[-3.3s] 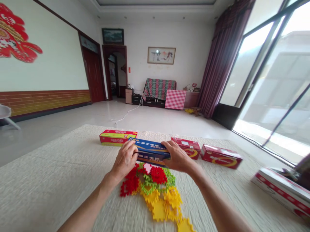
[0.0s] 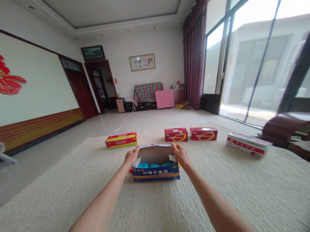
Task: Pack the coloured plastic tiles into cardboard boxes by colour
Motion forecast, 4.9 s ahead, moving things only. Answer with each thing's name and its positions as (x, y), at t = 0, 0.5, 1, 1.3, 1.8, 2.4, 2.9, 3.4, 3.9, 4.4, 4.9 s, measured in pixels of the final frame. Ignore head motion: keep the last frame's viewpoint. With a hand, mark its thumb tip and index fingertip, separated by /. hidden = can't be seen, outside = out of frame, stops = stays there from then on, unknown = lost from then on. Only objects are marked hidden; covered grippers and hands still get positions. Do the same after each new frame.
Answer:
blue cardboard box: (156, 168) (156, 172) (154, 172) (154, 172) (154, 172) (154, 172) (154, 172) (150, 162) (149, 147) (147, 140) (144, 134)
bunch of light blue plastic tiles: (154, 166) (154, 166) (154, 166) (154, 166) (154, 166) (154, 166) (152, 172) (148, 167) (146, 149) (143, 148) (141, 156)
right hand: (173, 143)/(172, 149) (171, 143)/(170, 150) (169, 149)/(169, 149) (167, 153)/(167, 155) (169, 161)/(165, 156) (176, 160)/(172, 155) (174, 166)/(170, 158) (171, 158)/(169, 152) (168, 147)/(166, 143) (163, 141)/(162, 139) (160, 136)/(159, 133)

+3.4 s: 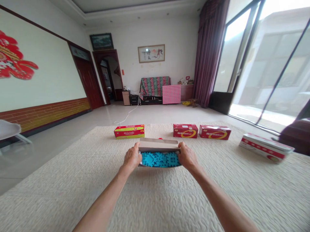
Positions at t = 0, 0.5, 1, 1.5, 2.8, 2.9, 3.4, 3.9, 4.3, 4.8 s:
blue cardboard box: (159, 155) (159, 140) (155, 133) (153, 127) (164, 172) stops
bunch of light blue plastic tiles: (159, 159) (158, 143) (155, 142) (153, 149) stops
left hand: (138, 154)/(139, 143) (138, 142)/(141, 133) (137, 137)/(138, 131) (136, 130)/(138, 124) (132, 163)/(133, 162) (129, 164)/(131, 162) (137, 164)/(134, 157) (139, 164)/(136, 153) (139, 164)/(140, 159) (134, 164)/(137, 159)
right hand: (181, 153)/(179, 147) (178, 142)/(177, 138) (172, 136)/(171, 133) (170, 131)/(168, 128) (192, 160)/(192, 161) (193, 160)/(192, 161) (186, 161)/(187, 155) (184, 164)/(184, 150) (183, 164)/(183, 158) (183, 166)/(183, 161)

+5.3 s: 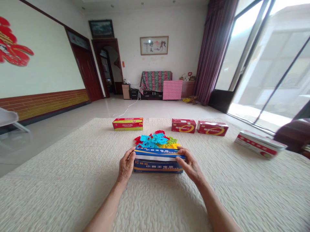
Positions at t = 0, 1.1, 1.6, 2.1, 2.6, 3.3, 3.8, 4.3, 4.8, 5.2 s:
blue cardboard box: (158, 160) (160, 160) (157, 160) (156, 118) (155, 120) (157, 122) stops
red and lime-green cardboard box: (128, 124) (128, 124) (128, 124) (128, 124) (128, 124) (127, 125) (122, 130) (145, 165) (148, 167) (149, 167)
left hand: (134, 152)/(135, 149) (137, 159)/(140, 151) (137, 157)/(141, 150) (122, 126)/(125, 126) (117, 127)/(118, 126) (114, 122)/(114, 124) (105, 132)/(105, 127) (122, 171)/(127, 156) (127, 170)/(131, 157) (126, 174)/(133, 159)
right hand: (178, 157)/(178, 155) (181, 167)/(180, 159) (178, 164)/(172, 159) (168, 122)/(166, 114) (162, 119)/(159, 114) unknown

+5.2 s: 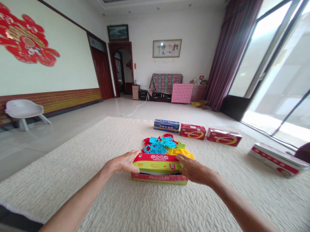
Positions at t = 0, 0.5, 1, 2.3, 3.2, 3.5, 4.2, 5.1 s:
red and lime-green cardboard box: (159, 168) (160, 167) (160, 165) (160, 173) (159, 153) (158, 145) (153, 127) (157, 131)
bunch of purple plastic tiles: hidden (160, 170) (160, 170) (160, 170) (158, 152) (158, 147) (152, 140) (146, 156)
left hand: (138, 172)/(144, 159) (137, 143)/(140, 153) (136, 135)/(134, 147) (136, 157)/(137, 159) (134, 144)/(137, 136) (136, 143)/(135, 132) (132, 130)/(127, 122) (138, 130)/(136, 120)
right hand: (182, 169)/(175, 159) (182, 144)/(181, 151) (188, 138)/(185, 149) (180, 165)/(182, 166) (182, 155)/(181, 149) (182, 149)/(180, 142) (173, 139)/(172, 132) (178, 134)/(179, 128)

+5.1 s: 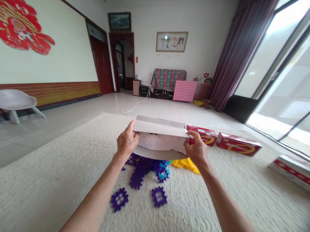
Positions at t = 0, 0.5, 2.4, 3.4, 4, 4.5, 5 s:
red and lime-green cardboard box: (161, 138) (150, 183) (162, 198) (161, 213) stops
left hand: (136, 134)/(134, 121) (106, 175)/(112, 156) unknown
right hand: (188, 142)/(188, 134) (190, 190)/(186, 174) (209, 183)/(199, 170) (215, 224)/(204, 216) outside/(196, 213) outside/(194, 216) outside/(195, 225)

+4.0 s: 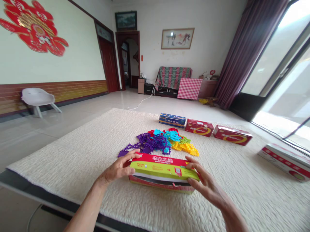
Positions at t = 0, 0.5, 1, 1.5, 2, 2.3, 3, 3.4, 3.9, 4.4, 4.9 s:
red and lime-green cardboard box: (163, 171) (163, 170) (163, 172) (163, 169) (148, 135) (138, 116) (145, 117) stops
bunch of light blue plastic tiles: (170, 137) (170, 137) (170, 137) (170, 137) (170, 137) (170, 137) (170, 137) (170, 137) (170, 137) (140, 117) (142, 122)
bunch of purple plastic tiles: (151, 143) (151, 143) (151, 143) (151, 143) (151, 143) (151, 143) (151, 143) (151, 143) (151, 143) (136, 138) (135, 140)
pile of red, green and yellow plastic tiles: (184, 144) (184, 144) (184, 144) (184, 144) (184, 144) (184, 144) (184, 144) (184, 144) (177, 146) (163, 147) (166, 150)
left hand: (132, 170)/(139, 157) (134, 172)/(139, 161) (136, 166)/(139, 164) (133, 175)/(136, 146) (128, 135)/(128, 124) (130, 119)/(126, 112) (135, 117)/(133, 112) (130, 134)/(130, 131) (133, 137)/(134, 134) (129, 133)/(130, 131) (127, 132)/(128, 131)
right hand: (190, 178)/(186, 170) (188, 181)/(185, 171) (188, 188)/(185, 176) (189, 179)/(187, 170) (192, 141)/(192, 136) (194, 144)/(196, 145) (193, 148)/(194, 146) (194, 147)/(196, 145) (176, 136)/(177, 135) (161, 136)/(160, 136) (160, 129)/(160, 129)

